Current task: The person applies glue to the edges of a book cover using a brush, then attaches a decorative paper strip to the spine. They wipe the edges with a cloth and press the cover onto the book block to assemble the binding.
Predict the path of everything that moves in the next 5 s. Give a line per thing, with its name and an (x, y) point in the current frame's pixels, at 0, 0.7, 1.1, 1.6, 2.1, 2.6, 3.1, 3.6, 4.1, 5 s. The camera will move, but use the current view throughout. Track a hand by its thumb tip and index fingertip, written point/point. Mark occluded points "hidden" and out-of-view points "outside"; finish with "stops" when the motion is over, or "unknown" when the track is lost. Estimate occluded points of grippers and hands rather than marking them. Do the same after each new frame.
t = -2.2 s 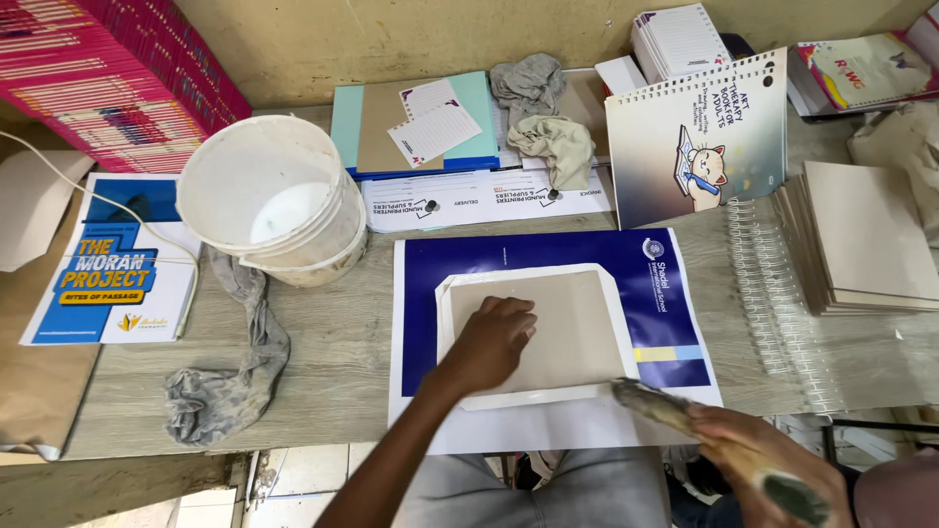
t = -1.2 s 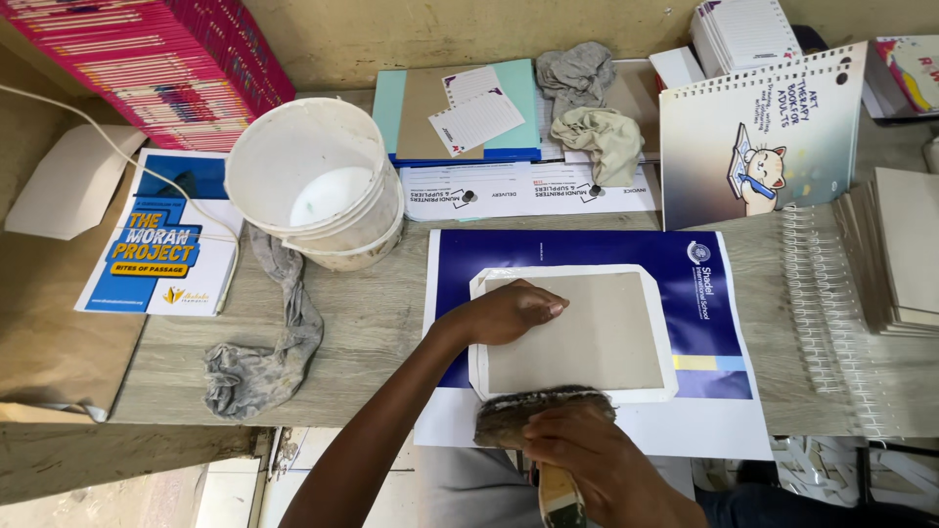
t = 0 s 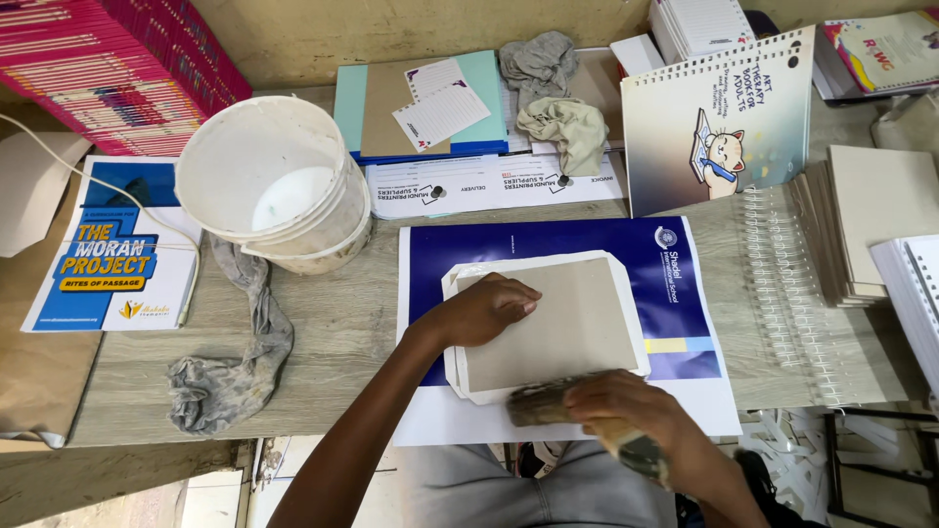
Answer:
wide glue brush with wooden handle: (594, 419) (732, 370) (672, 273) (426, 342) (442, 366) (425, 359) (447, 217) (537, 216) (737, 280) (587, 251)
left hand: (530, 302)/(536, 310) (532, 332)/(554, 319) (615, 361)/(565, 316) (609, 352)/(580, 314) (602, 354)/(574, 305) (602, 354)/(571, 306) (621, 352)/(575, 315) (621, 350)/(572, 316) (595, 344)/(564, 314) (538, 343)/(545, 322)
right hand: (589, 456)/(569, 417) (725, 363)/(729, 363) (663, 281)/(664, 265) (441, 346)/(436, 355) (460, 377)/(447, 382) (437, 364)/(438, 374) (451, 214)/(458, 222) (534, 210)/(533, 206) (731, 256)/(734, 255) (660, 223)/(643, 219)

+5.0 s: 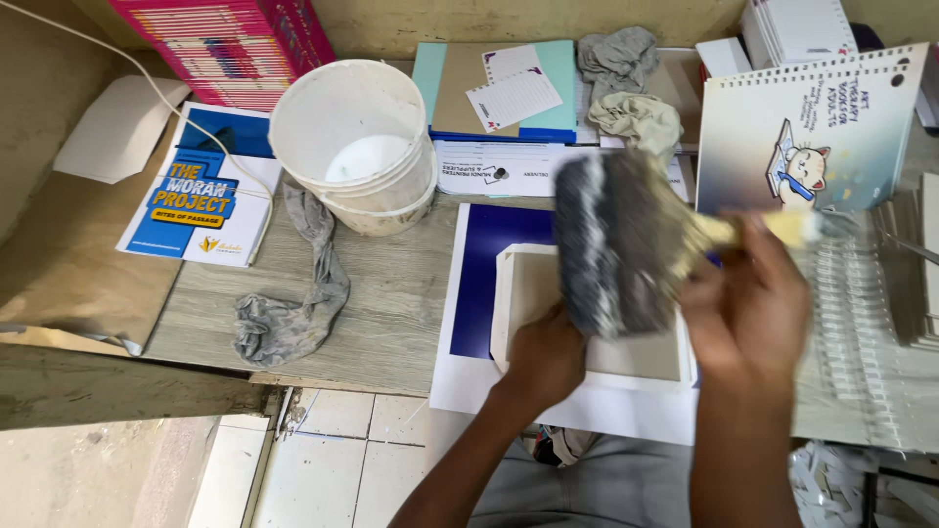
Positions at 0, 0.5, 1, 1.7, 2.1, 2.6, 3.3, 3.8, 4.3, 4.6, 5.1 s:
wide glue brush with wooden handle: (668, 239) (341, 104) (324, 80) stops
grey cover board with pink-patterned paper edges: (602, 345) (602, 345) (602, 345) (608, 323) (575, 318) (569, 337) (487, 313) (483, 321) (483, 315) (490, 298) (730, 359)
blue and white Shadel printed sheet: (587, 323) (587, 323) (587, 323) (614, 333) (585, 327) (587, 345) (513, 321) (508, 315) stops
left hand: (586, 334)/(595, 315) (583, 343)/(572, 362) (596, 351)/(600, 314) (610, 343)/(601, 323) (582, 334)/(570, 321) (580, 353)/(566, 336) (503, 323)/(487, 312) (527, 412)/(503, 319) (506, 384)/(502, 355) (530, 349)/(534, 352) (747, 390)/(752, 331)
right hand: (741, 228)/(723, 222) (373, 80)/(370, 80) (528, 93)/(512, 97) (752, 328)/(756, 340) (715, 329)/(712, 319) (714, 347)/(708, 339) (641, 313)/(645, 320) (586, 382)/(581, 386) (597, 386)/(588, 392) (600, 288)/(581, 299) (784, 369)/(765, 342)

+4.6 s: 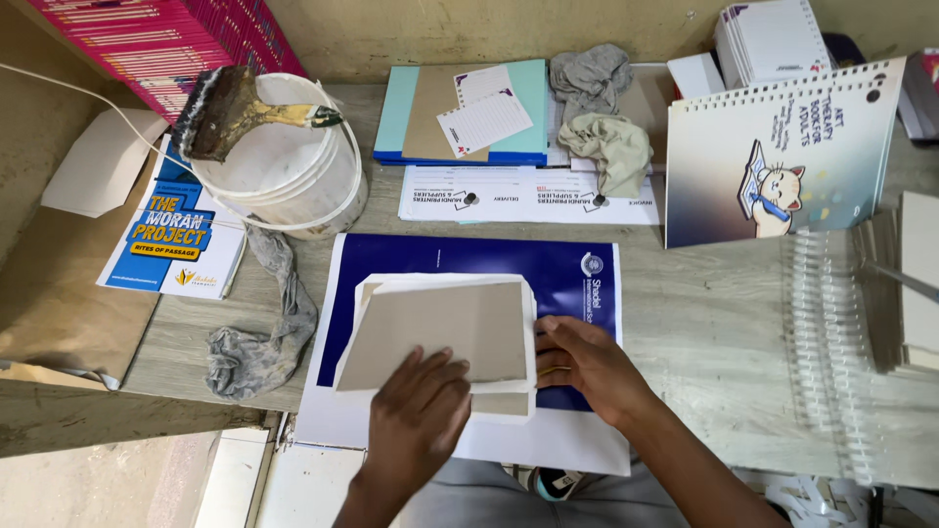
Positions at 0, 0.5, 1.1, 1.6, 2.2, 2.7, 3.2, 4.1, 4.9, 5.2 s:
crumpled cream cloth: (609, 148) (609, 148) (609, 148) (609, 148) (609, 148) (691, 323) (710, 328) (565, 307) (587, 312) (639, 314)
grey cover board with pink-patterned paper edges: (437, 337) (680, 395) (667, 400) (666, 376) (669, 387) (668, 393) (664, 385) (673, 391) (676, 386) (673, 383)
left hand: (470, 392)/(473, 397) (688, 434)/(689, 375) (624, 357)/(639, 329) (650, 343)/(633, 307) (676, 367)/(684, 332) (671, 368)/(680, 350) (666, 369)/(673, 330) (653, 358)/(630, 349) (646, 359)/(635, 344) (643, 359)/(634, 359)
right hand: (549, 324)/(535, 332) (741, 401)/(726, 370) (717, 378)/(718, 345) (707, 357)/(710, 332) (623, 211)/(624, 177) (706, 353)/(703, 347) (735, 355)/(753, 363) (596, 317)/(593, 322) (613, 325)/(617, 327) (665, 336)/(671, 342)

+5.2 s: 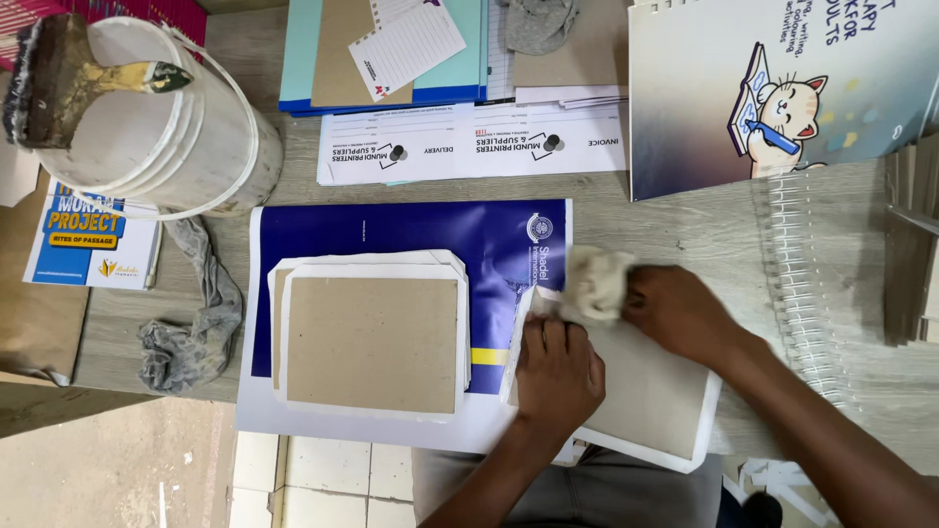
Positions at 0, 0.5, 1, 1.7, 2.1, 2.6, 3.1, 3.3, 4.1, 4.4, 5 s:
crumpled cream cloth: (596, 283) (756, 259) (756, 259) (756, 259) (756, 259) (756, 259) (697, 324) (668, 299) (583, 271) (560, 252) (561, 256)
grey cover board with pink-patterned paper edges: (613, 378) (619, 394) (619, 436) (623, 418) (621, 380) (629, 382) stops
left hand: (584, 348)/(572, 349) (610, 412)/(587, 370) (621, 485)/(621, 472) (591, 362)/(595, 350) (579, 314)/(593, 288) (620, 357)/(641, 315) (641, 358)/(653, 340) (642, 356)/(649, 343) (634, 370)/(594, 320) (626, 363)/(592, 325) (619, 358)/(589, 334)
right hand: (620, 313)/(629, 317) (793, 283)/(818, 235) (607, 358)/(635, 368) (650, 398)/(651, 346) (681, 389)/(692, 338) (693, 386)/(702, 354) (694, 357)/(706, 367) (667, 332)/(680, 350) (605, 299)/(609, 306) (574, 284)/(581, 292) (561, 283)/(571, 299)

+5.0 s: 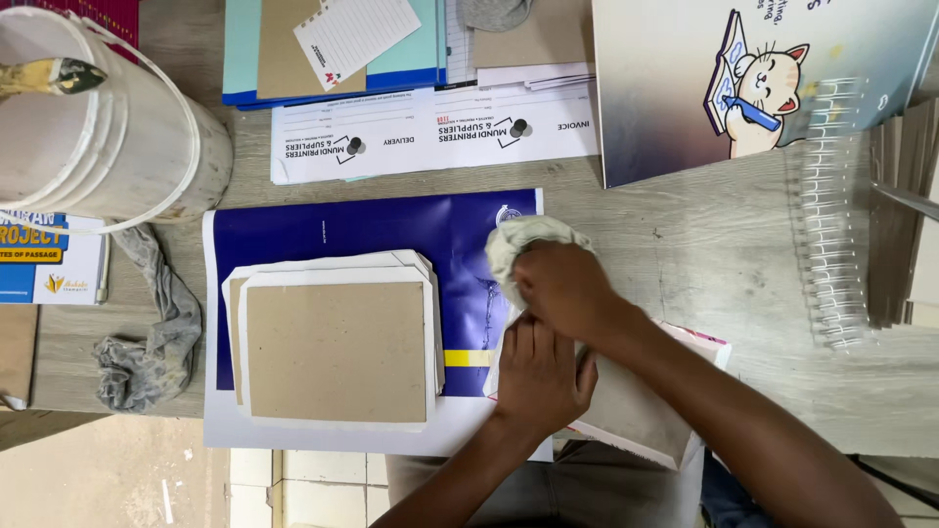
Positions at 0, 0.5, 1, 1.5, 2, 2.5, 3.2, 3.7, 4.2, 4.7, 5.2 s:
crumpled cream cloth: (525, 249) (766, 252) (774, 233) stops
grey cover board with pink-patterned paper edges: (609, 378) (611, 380) (596, 382) (676, 470) (679, 505) outside outside outside outside outside (676, 508)
left hand: (593, 350)/(562, 328) (593, 352)/(564, 329) (656, 333)/(647, 330) (651, 347)/(597, 402) (589, 407)/(570, 435) outside outside outside outside/(771, 516) outside (618, 448)/(576, 342)
right hand: (527, 278)/(540, 294) (768, 315)/(780, 306) (650, 479)/(646, 480) (784, 462)/(750, 416) (792, 467)/(735, 465) (711, 522)/(680, 521) outside outside (746, 500)/(702, 460) (786, 501)/(723, 500) (814, 415)/(786, 473)

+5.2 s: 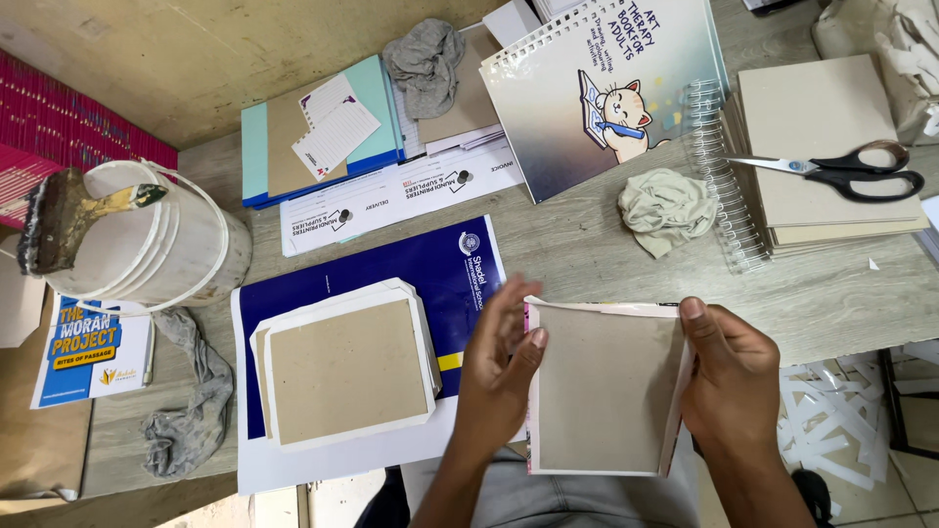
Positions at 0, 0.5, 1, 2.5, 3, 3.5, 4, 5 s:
crumpled cream cloth: (668, 210) (668, 210) (668, 210) (668, 210) (668, 210) (668, 210) (597, 228) (665, 297)
grey cover board with pink-patterned paper edges: (605, 387) (579, 403) (558, 441) (589, 335) (595, 339) (587, 352) (586, 355) (576, 357)
left hand: (541, 332)/(509, 278) (567, 344)/(563, 371) (576, 361)/(547, 391) (556, 282)/(553, 245) (569, 287)/(573, 264) (591, 318)/(602, 262) (586, 306)/(603, 285) (577, 308)/(589, 269)
right hand: (691, 304)/(687, 354) (609, 351)/(602, 307) (598, 363)/(594, 362) (645, 267)/(639, 255) (604, 297)/(627, 264) (588, 321)/(619, 273) (607, 255)/(604, 247) (676, 327)/(683, 334)

